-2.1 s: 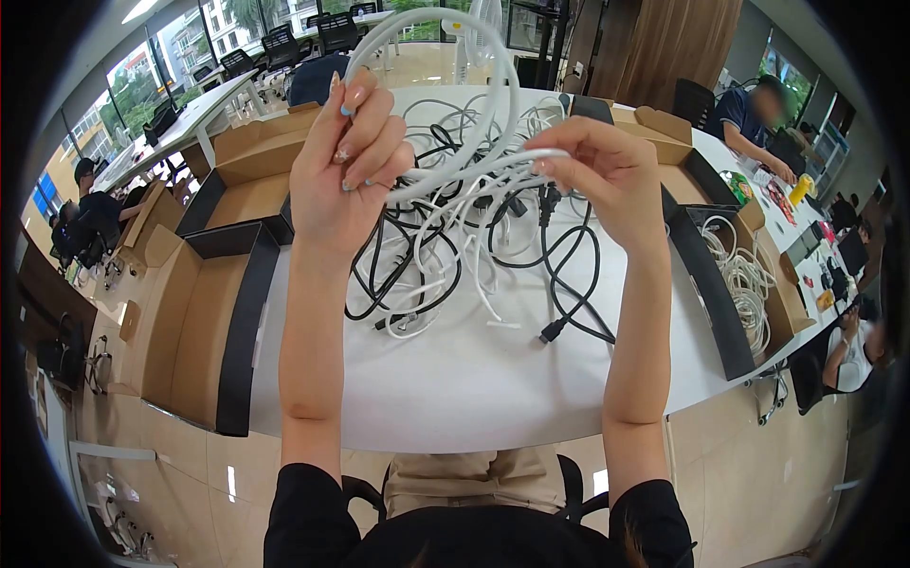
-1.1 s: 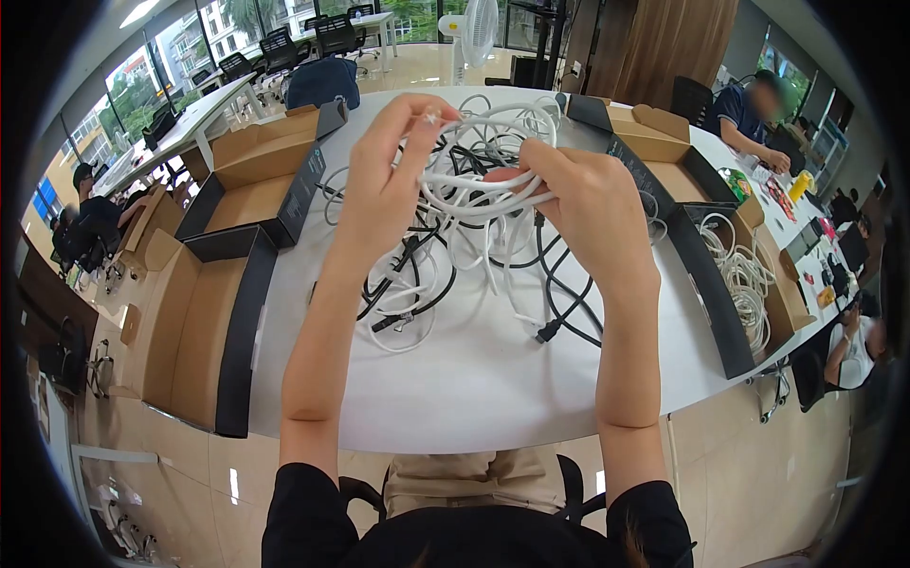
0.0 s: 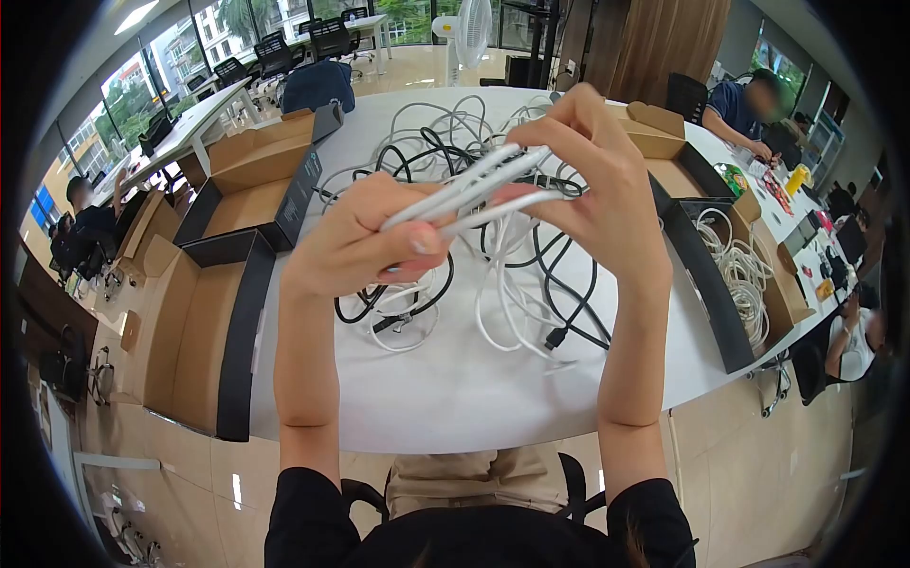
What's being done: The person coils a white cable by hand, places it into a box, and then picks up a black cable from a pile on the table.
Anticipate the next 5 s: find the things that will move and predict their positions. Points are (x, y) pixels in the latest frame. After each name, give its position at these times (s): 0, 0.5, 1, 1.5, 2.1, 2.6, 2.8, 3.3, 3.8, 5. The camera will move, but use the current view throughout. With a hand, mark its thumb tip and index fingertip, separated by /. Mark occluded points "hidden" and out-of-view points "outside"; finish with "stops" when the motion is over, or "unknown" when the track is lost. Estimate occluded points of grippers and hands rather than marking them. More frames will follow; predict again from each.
white cable: (469, 196) (477, 197) (460, 179) (248, 119) (293, 113) (341, 169) (322, 162) (294, 137) (373, 131) (410, 162)
left hand: (436, 237)/(419, 270) (437, 228)/(440, 260) (452, 171)/(461, 199) (164, 139)/(160, 147) (235, 96)/(265, 97) (292, 101)/(311, 118) (250, 101)/(272, 110) (257, 93)/(289, 94) (396, 122)/(407, 127) (377, 144)/(389, 174)
right hand: (523, 179)/(520, 134) (515, 166)/(519, 162) (524, 179)/(525, 146) (714, 158)/(700, 170) (650, 116)/(637, 117) (505, 144)/(497, 157) (425, 242)/(440, 230) (442, 217)/(450, 210) (490, 224)/(506, 214) (583, 135)/(582, 139)

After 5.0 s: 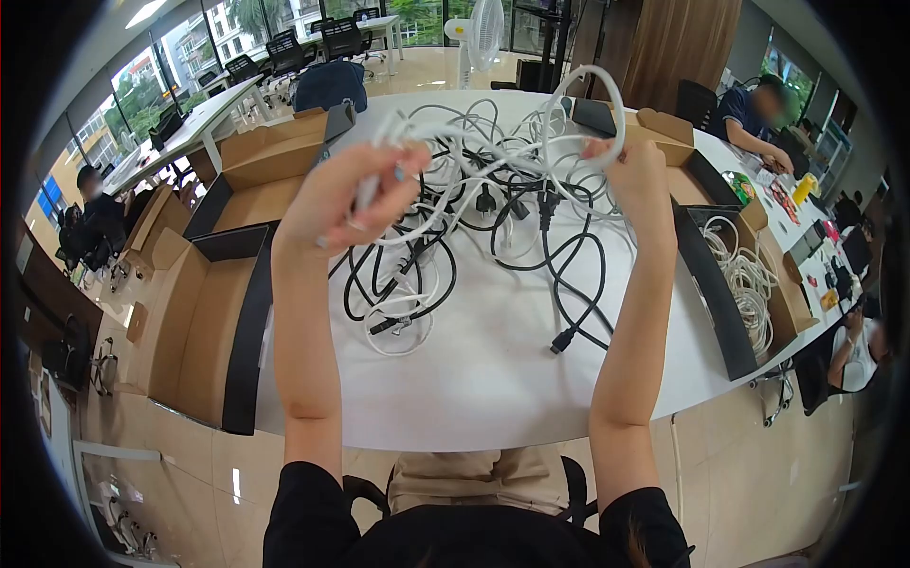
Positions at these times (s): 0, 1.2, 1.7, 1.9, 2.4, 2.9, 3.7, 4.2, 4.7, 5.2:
white cable: (427, 163) (400, 154) (402, 150) (396, 148) (397, 185) (437, 189) (459, 231) (471, 227) (458, 177) (414, 143)
left hand: (397, 146)/(408, 175) (372, 111)/(396, 131) (372, 111)/(391, 134) (359, 106)/(379, 128) (391, 200)/(390, 228) (429, 215)/(438, 233) (448, 286)/(460, 281) (458, 221)/(474, 187) (432, 133)/(443, 141) (363, 99)/(389, 120)
right hand: (594, 141)/(593, 145) (558, 128)/(562, 124) (569, 137)/(587, 145) (543, 169)/(563, 145) (669, 161)/(648, 151) (558, 190)/(534, 161) (494, 253)/(454, 173) (495, 186)/(482, 162) (498, 180)/(491, 144) (443, 243)/(438, 239)

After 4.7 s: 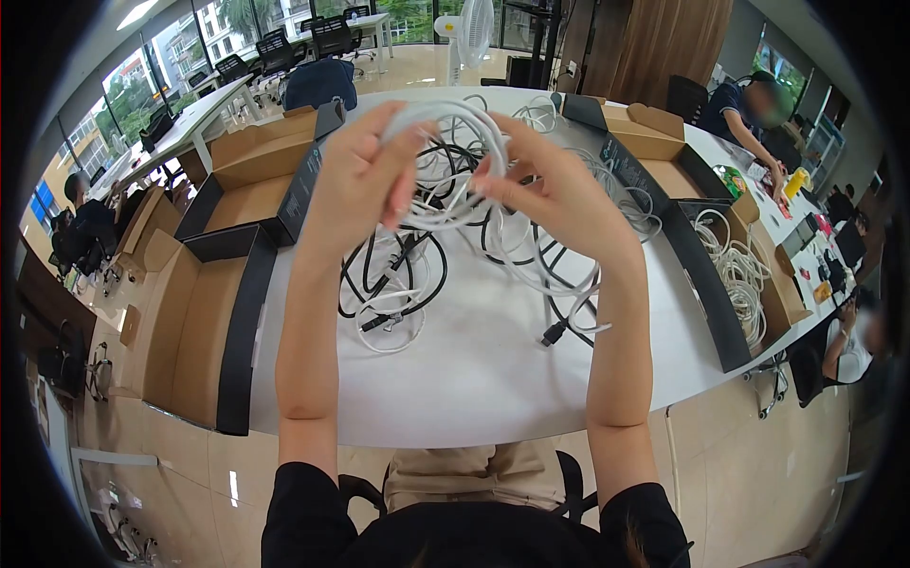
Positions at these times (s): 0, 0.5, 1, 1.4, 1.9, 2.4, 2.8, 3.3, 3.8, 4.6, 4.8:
white cable: (448, 170) (403, 137) (411, 139) (411, 119) (452, 138) (507, 196) (492, 184) (464, 151) (497, 186) stops
left hand: (421, 127)/(432, 135) (353, 94)/(379, 115) (334, 96)/(376, 102) (313, 97)/(354, 99) (374, 135)/(417, 159) (458, 146)/(475, 183) (440, 127)/(458, 175) (380, 122)/(426, 152) (406, 127)/(475, 182) (435, 129)/(463, 179) (426, 126)/(455, 177)
right hand: (487, 173)/(480, 137) (434, 236)/(429, 233) (555, 106)/(534, 114) (492, 128)/(498, 84) (531, 111)/(505, 78) (525, 124)/(500, 124) (488, 128)/(498, 91) (523, 104)/(478, 109) (531, 114)/(503, 134) (529, 107)/(497, 110) (541, 101)/(501, 88)

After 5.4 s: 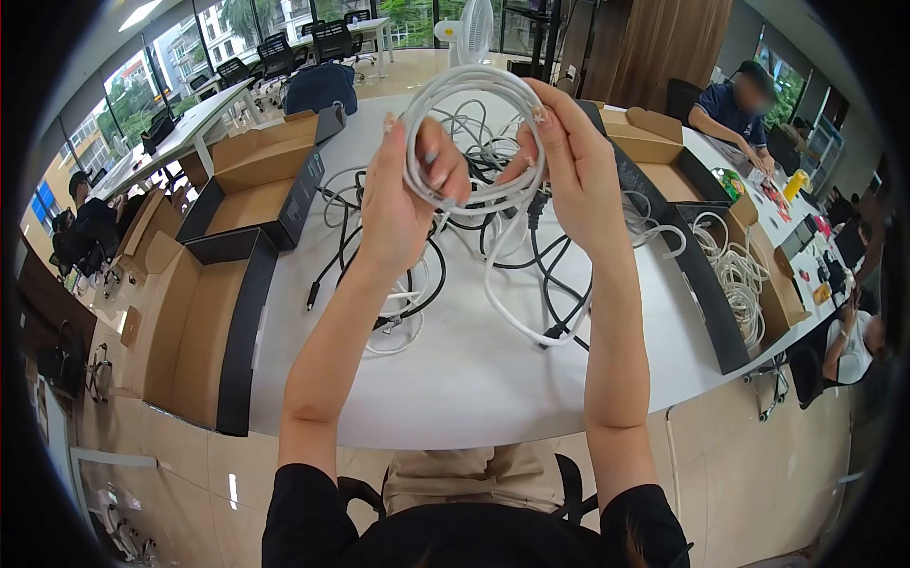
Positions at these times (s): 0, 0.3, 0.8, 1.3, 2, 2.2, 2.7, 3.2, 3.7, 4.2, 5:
white cable: (475, 142) (469, 181) (439, 159) (342, 125) (448, 152) (470, 159) (505, 215) (468, 164) (654, 222) (765, 198) (807, 250)
left hand: (379, 116)/(440, 136) (404, 118)/(464, 146) (378, 105)/(404, 149) (276, 108)/(301, 125) (379, 119)/(411, 159) (399, 129)/(429, 174) (446, 148)/(476, 195) (346, 148)/(411, 187) (618, 162)/(622, 161) (663, 128)/(694, 182) (765, 237)/(751, 250)
right hand: (539, 120)/(517, 91) (511, 139)/(488, 109) (483, 173)/(515, 124) (507, 264)/(499, 256) (510, 114)/(494, 87) (524, 113)/(505, 93) (522, 145)/(497, 126) (564, 98)/(504, 119) (661, 149)/(648, 149) (816, 213)/(818, 192) (842, 252)/(832, 249)

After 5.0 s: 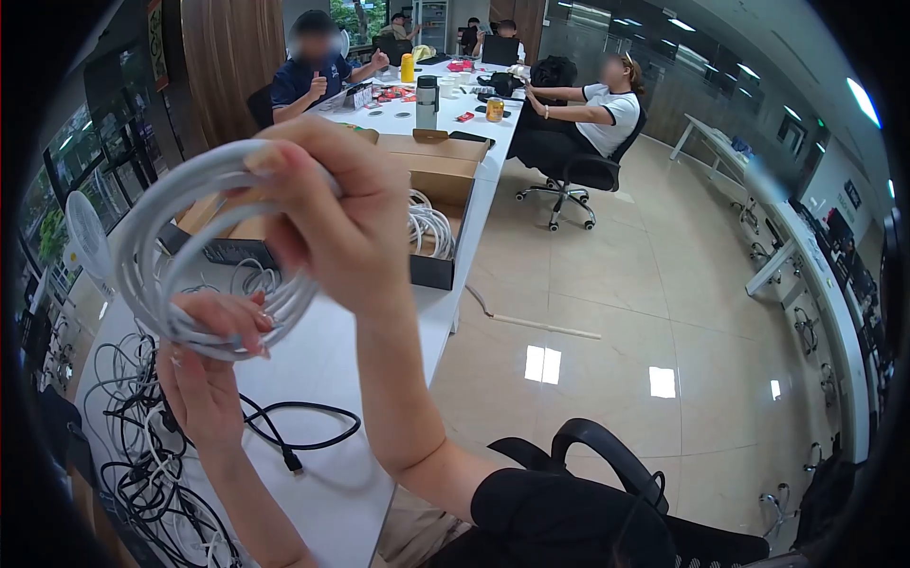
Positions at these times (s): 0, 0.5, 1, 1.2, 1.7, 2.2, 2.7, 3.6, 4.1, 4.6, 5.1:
white cable: (220, 248) (159, 372) (122, 318) (108, 314) (127, 281) (178, 379) (104, 393) (126, 328) (109, 315) (107, 312) (141, 286)
left hand: (154, 353)/(211, 320) (85, 390)/(98, 341) (74, 323)/(91, 325) (67, 341)/(82, 331) (83, 342)/(115, 318) (156, 410)/(140, 335) unknown
right hand: (240, 179)/(236, 195) (108, 328)/(139, 304) (171, 232)/(165, 221) (137, 236)/(138, 227) (126, 214)/(131, 214) (139, 384)/(154, 319) (112, 372)/(115, 326) (128, 221)/(120, 216) (137, 235)/(143, 224) (131, 243)/(135, 224) (147, 223)/(147, 206)

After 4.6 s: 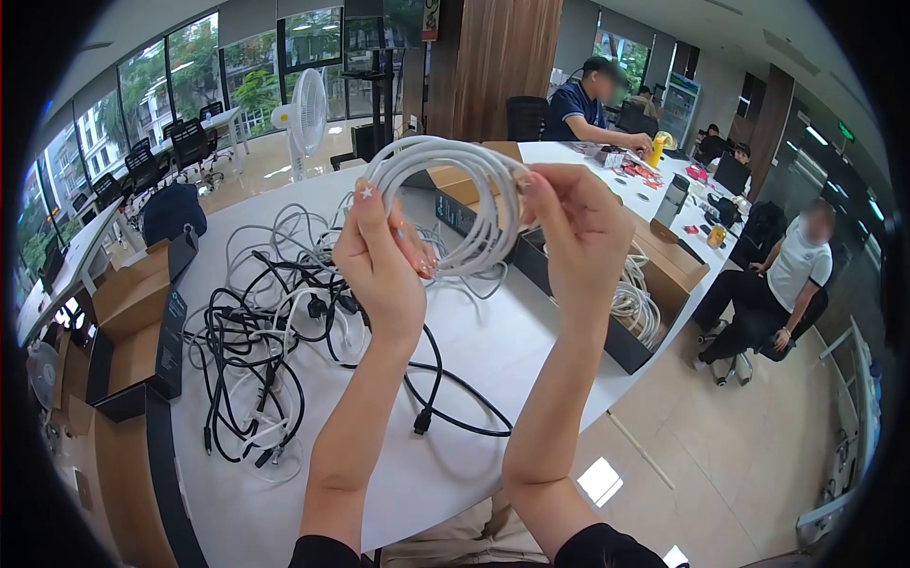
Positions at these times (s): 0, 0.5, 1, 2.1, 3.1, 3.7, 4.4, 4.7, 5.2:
white cable: (444, 207) (507, 220) (499, 272) (556, 299) (535, 277) (495, 236) (466, 238) (505, 245) (489, 254)
left hand: (358, 189)/(399, 234) (415, 195)/(461, 249) (453, 208)/(467, 207) (434, 260)/(481, 254) (461, 214)/(490, 259) (437, 193)/(460, 196) (381, 176)/(405, 205) (432, 212)/(446, 227) (400, 200)/(433, 199)
right hand: (522, 182)/(526, 169) (551, 182)/(543, 164) (518, 222)/(519, 207) (605, 277)/(606, 271) (562, 224)/(550, 201) (528, 243)/(529, 163) (498, 219)/(518, 161) (536, 198)/(529, 182) (507, 192)/(552, 165)

